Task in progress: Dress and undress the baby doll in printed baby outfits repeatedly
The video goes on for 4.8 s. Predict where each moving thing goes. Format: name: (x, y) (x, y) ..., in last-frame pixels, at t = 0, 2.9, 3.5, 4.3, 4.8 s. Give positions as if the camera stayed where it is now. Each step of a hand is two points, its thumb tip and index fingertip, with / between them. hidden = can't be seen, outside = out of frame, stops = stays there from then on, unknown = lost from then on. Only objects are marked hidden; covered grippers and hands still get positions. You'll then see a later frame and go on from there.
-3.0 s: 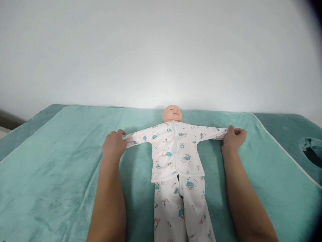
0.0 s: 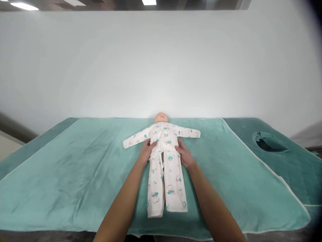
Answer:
cream floral baby clothes: hidden (158, 220) (211, 156) (209, 152) (209, 152)
left hand: (157, 141)/(153, 138) (162, 185)/(159, 164) (154, 172)/(156, 169) (160, 123)/(163, 122) (163, 124)/(166, 121)
right hand: (176, 146)/(177, 136) (162, 220)/(175, 170) (209, 161)/(212, 148) (164, 123)/(166, 126) (167, 121)/(166, 124)

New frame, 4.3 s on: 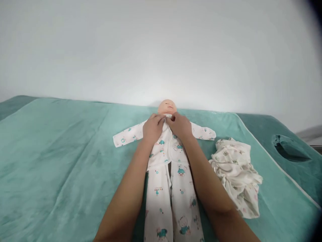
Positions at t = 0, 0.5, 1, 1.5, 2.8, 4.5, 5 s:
white baby shirt with teal print: (168, 141) (169, 141) (171, 144) (173, 141) (172, 140) (191, 139) (149, 139)
left hand: (163, 120)/(167, 117) (167, 122)/(171, 116) (166, 133)/(172, 128) (166, 133)/(173, 128) (171, 143)/(170, 144) unknown
right hand: (168, 120)/(171, 124) (173, 117)/(172, 121) (169, 133)/(175, 136) (177, 132)/(176, 136) (178, 146)/(184, 153) (190, 126)/(188, 118) (163, 129)/(160, 123)

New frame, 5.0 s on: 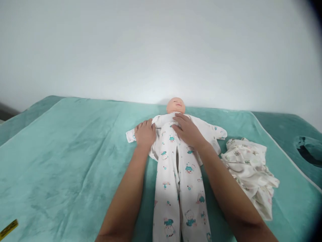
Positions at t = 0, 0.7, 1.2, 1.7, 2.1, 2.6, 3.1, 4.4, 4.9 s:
baby doll: (175, 128) (176, 129) (184, 130) (179, 132) (179, 130) (179, 130) (170, 130) (173, 133) (175, 135)
white baby shirt with teal print: (158, 134) (154, 139) (160, 143) (153, 144) (200, 136) (203, 137) (201, 140) (200, 142) (203, 147)
left hand: (152, 124)/(151, 120) (148, 122)/(148, 121) (149, 135)/(147, 123) (141, 137)/(137, 132) (169, 126)/(168, 116) (197, 134)/(197, 116) (194, 130)/(194, 123) (205, 134)/(202, 128) (168, 141)/(162, 132)
right hand: (172, 125)/(169, 120) (152, 127)/(150, 123) (164, 120)/(161, 116) (181, 123)/(178, 115) (216, 130)/(219, 127) (220, 131)/(223, 134) (227, 132)/(227, 133) (234, 126)/(230, 129) (190, 150)/(192, 135)

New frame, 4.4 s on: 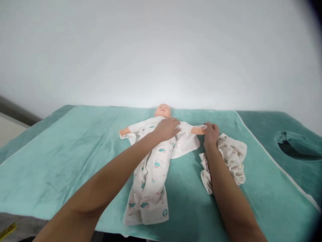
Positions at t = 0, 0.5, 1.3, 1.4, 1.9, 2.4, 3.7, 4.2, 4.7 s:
white baby pants with teal print: (150, 176) (150, 172) (149, 179) (149, 180) (148, 185) (149, 190) (146, 215) outside (101, 205)
left hand: (178, 129)/(179, 125) (150, 136)/(147, 130) (143, 150)/(139, 144) (143, 149)/(138, 145) (142, 155)/(142, 149) (142, 168)/(138, 171) (134, 237)/(134, 201) outside/(97, 241) (119, 164)/(123, 152)
right hand: (209, 123)/(207, 126) (165, 142)/(170, 130) (163, 154)/(169, 145) (162, 154)/(168, 146) (164, 155)/(168, 153) (166, 167)/(168, 169) (152, 237)/(151, 229) outside (120, 136)/(126, 137)

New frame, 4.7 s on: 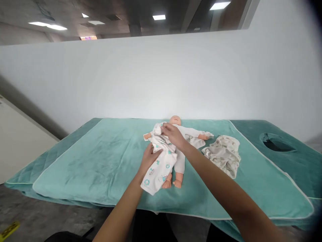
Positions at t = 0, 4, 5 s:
white baby shirt with teal print: (194, 141) (190, 135) hidden
white baby pants with teal print: (159, 161) (194, 143) hidden
left hand: (159, 147)/(157, 142) (198, 148)/(193, 133) unknown
right hand: (164, 127)/(163, 130) (203, 144)/(203, 143) (203, 141)/(202, 140)

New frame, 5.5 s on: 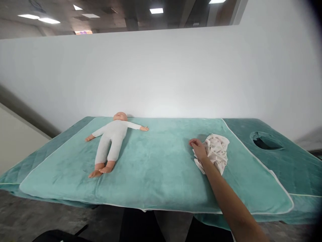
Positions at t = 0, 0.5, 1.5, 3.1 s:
cream floral baby clothes: (214, 153) (213, 150) (187, 169) (216, 174)
right hand: (191, 143)/(191, 142) (203, 166)/(203, 163) (191, 163)/(185, 157) (203, 178)/(210, 162)

